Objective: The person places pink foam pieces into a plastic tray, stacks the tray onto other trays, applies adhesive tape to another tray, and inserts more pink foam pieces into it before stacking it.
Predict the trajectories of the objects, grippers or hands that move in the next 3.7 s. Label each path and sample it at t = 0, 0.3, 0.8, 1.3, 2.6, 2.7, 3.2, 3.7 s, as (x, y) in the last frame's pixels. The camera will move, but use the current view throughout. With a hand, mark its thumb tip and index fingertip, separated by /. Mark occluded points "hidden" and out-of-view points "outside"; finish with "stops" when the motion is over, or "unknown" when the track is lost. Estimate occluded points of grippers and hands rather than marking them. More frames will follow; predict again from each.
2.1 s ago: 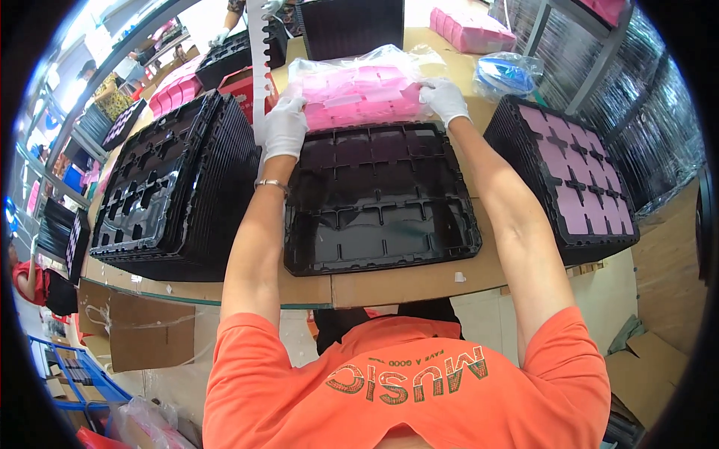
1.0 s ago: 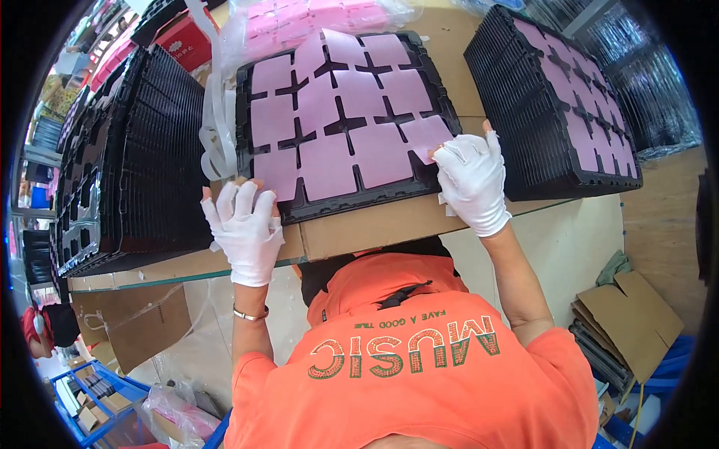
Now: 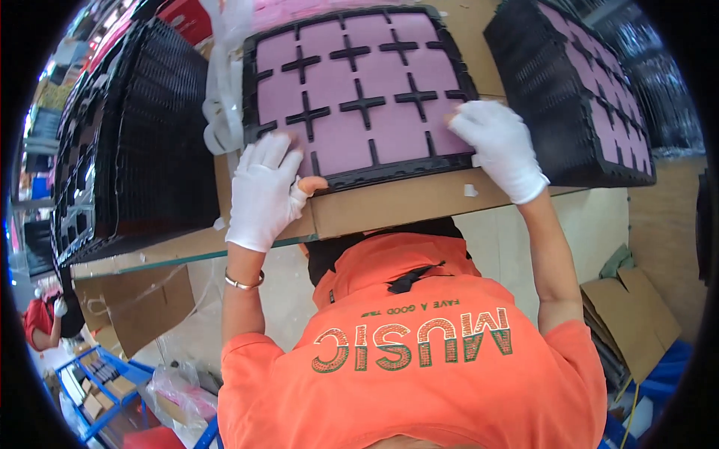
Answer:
black plastic tray: (359, 97) (359, 97) (359, 97) (359, 97) (395, 63) (444, 65) (607, 75) (648, 106)
pink foam sheet: (359, 94) (359, 91) (363, 94) (361, 92) (393, 55) (437, 57) (599, 69) (640, 104)
left hand: (325, 183)/(294, 154) (309, 189)/(283, 160) (272, 59)/(281, 51) (253, 58)/(265, 46) (219, 126)/(224, 111) (228, 117)/(229, 92) (513, 33)/(502, 17) (566, 113)/(586, 65)
right hand: (476, 140)/(459, 125) (471, 152)/(452, 135) (436, 42)/(420, 25) (430, 44)/(429, 34) (509, 4)/(506, 11) (544, 27)/(534, 29) (656, 109)/(649, 91) (683, 213)/(684, 195)

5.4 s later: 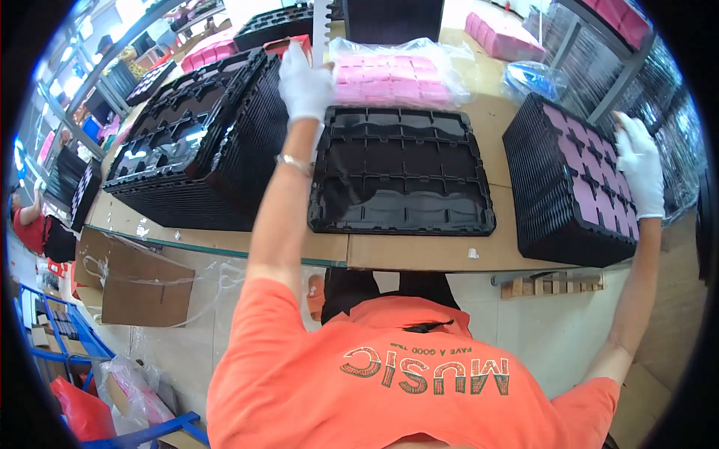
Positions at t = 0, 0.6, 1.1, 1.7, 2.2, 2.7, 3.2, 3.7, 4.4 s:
long white strip of adhesive tape tabs: (320, 51) (309, 61) (322, 62) (305, 66) (304, 66) (318, 57) (299, 64) (300, 108) (278, 49)
small white tape tab: hidden hidden hidden hidden hidden hidden (330, 95) (347, 199) (347, 199)
left hand: (332, 64)/(298, 43) (316, 82)/(321, 85) (336, 92)/(338, 88) (315, 76)/(313, 76) (306, 77)/(317, 77) (327, 73)/(332, 74) (300, 74)/(307, 75) (289, 66)/(301, 70) (279, 59)/(285, 58)
right hand: (623, 129)/(617, 113) (428, 93)/(422, 81) (335, 71)/(334, 79) (351, 106)/(357, 113) (355, 93)/(357, 88) (329, 59)/(331, 65) (343, 86)/(353, 97) (361, 186)/(366, 182) (371, 64)/(362, 63)

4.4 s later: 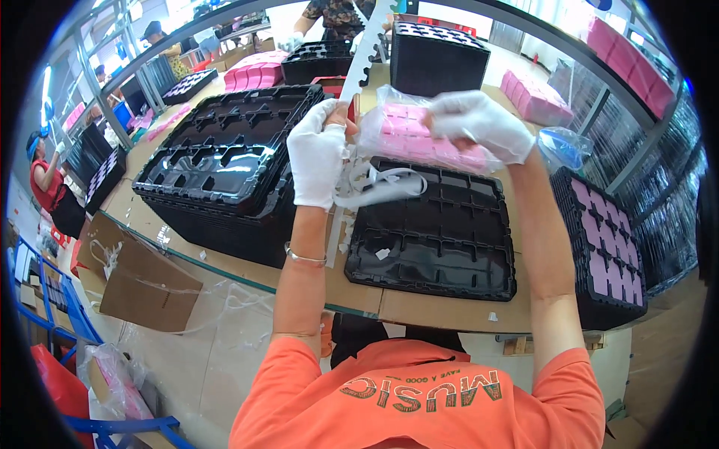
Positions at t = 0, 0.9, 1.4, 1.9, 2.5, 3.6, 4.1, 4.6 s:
long white strip of adhesive tape tabs: (348, 99) (347, 90) (349, 90) (378, 97) (372, 85) (316, 88) stops
small white tape tab: hidden (403, 100) (487, 195) stops
small white tape tab: hidden hidden hidden hidden (402, 89) (487, 265) stops
left hand: (345, 108)/(349, 107) (342, 100)/(340, 98) (348, 90)/(348, 91) (380, 100)/(385, 106) (369, 105)/(365, 94) (299, 282)/(304, 257) (376, 258)/(374, 255) (369, 252)/(363, 252)
right hand: (433, 133)/(422, 127) (420, 97)/(427, 109) (481, 194)/(486, 191) (429, 95)/(423, 94) (410, 81)/(420, 96) (502, 279)/(495, 263) (506, 282)/(503, 269) (510, 285)/(508, 270)

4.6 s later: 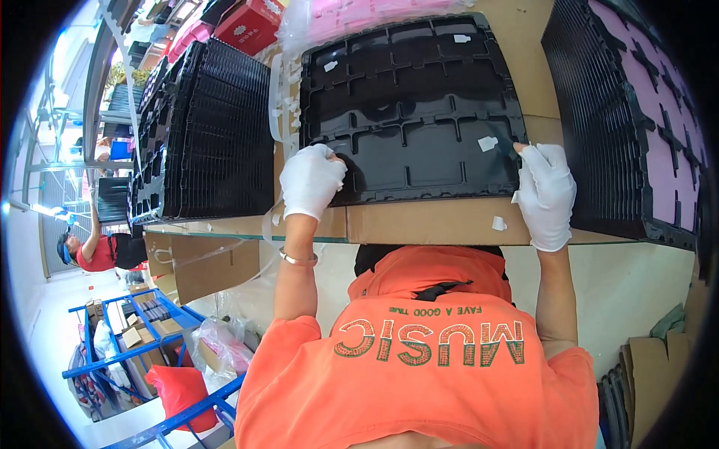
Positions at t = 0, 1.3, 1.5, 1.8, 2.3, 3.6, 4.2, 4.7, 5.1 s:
small white tape tab: (462, 38) (462, 38) (462, 38) (462, 38) hidden hidden (409, 50) (399, 59) (399, 59)
small white tape tab: (488, 144) hidden hidden (445, 114) hidden hidden hidden hidden hidden
left hand: (333, 161)/(329, 162) (492, 149)/(482, 144) (471, 130)/(459, 129) (428, 101)/(436, 105) (468, 43)/(462, 40) (459, 36)/(452, 32) (387, 20)/(390, 26) (332, 62)/(332, 59) (327, 70)/(325, 64)
right hand: (529, 168)/(519, 147) (541, 172)/(536, 159) (540, 160)/(533, 143) (540, 166)/(535, 148) (531, 167)/(527, 150) (530, 163)/(527, 145) stops

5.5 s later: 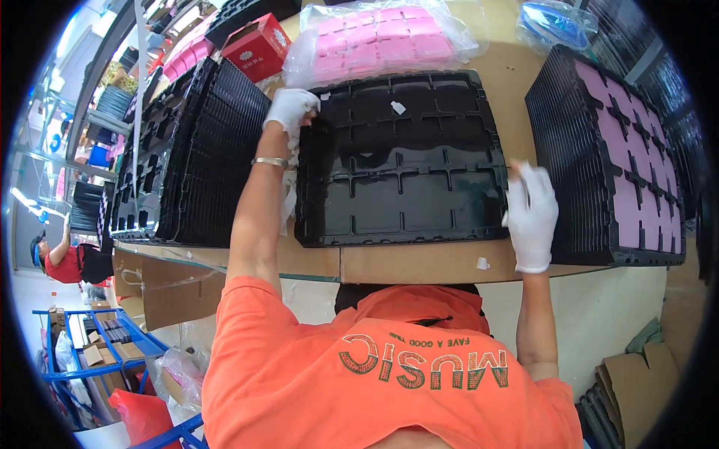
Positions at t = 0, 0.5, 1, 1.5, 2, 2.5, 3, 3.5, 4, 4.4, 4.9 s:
left hand: (316, 96)/(317, 102) (293, 108)/(296, 106) (253, 28)/(257, 28) (266, 28)/(262, 33) (274, 41)/(272, 42) (335, 94)/(338, 94) (337, 100)/(335, 99) (264, 30)/(263, 30) (333, 102)/(328, 102) (253, 11)/(253, 14) (331, 78)/(332, 74)
right hand: (513, 179)/(509, 164) (402, 104)/(400, 96) (347, 106)/(340, 98) (343, 96)/(345, 93) (250, 16)/(247, 9) (349, 37)/(345, 33) (474, 150)/(467, 133) (505, 166)/(501, 154) (504, 162)/(500, 147) (503, 137)/(498, 122) (446, 46)/(441, 37)

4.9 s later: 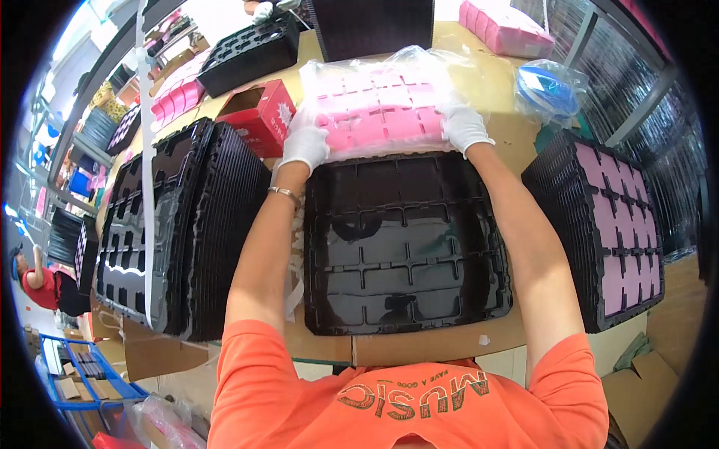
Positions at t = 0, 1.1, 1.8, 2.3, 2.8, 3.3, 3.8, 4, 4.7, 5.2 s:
pink foam sheet: (377, 108) (380, 107) (366, 111) (383, 115) (400, 143) (374, 183) (354, 202) (357, 191) stops
clear plastic bag of pink foam sheets: (380, 103) (380, 103) (385, 101) (386, 105) (406, 116) (397, 87) (375, 84) (394, 96) (407, 97) (409, 102)
left hand: (326, 146)/(326, 141) (330, 137)/(329, 136) (328, 90)/(320, 85) (309, 126)/(317, 117) (322, 185)/(326, 178) (317, 277)/(321, 264) (321, 273)/(324, 255) (333, 258)/(335, 247) (467, 133)/(464, 125) (490, 120)/(481, 111)
right hand: (443, 118)/(438, 107) (446, 109)/(439, 97) (419, 132)/(417, 90) (462, 114)/(455, 102) (490, 148)/(491, 128) (475, 102)/(486, 86) (466, 67)/(469, 58) (487, 117)/(486, 112) (512, 116)/(511, 116) (535, 132)/(520, 127)

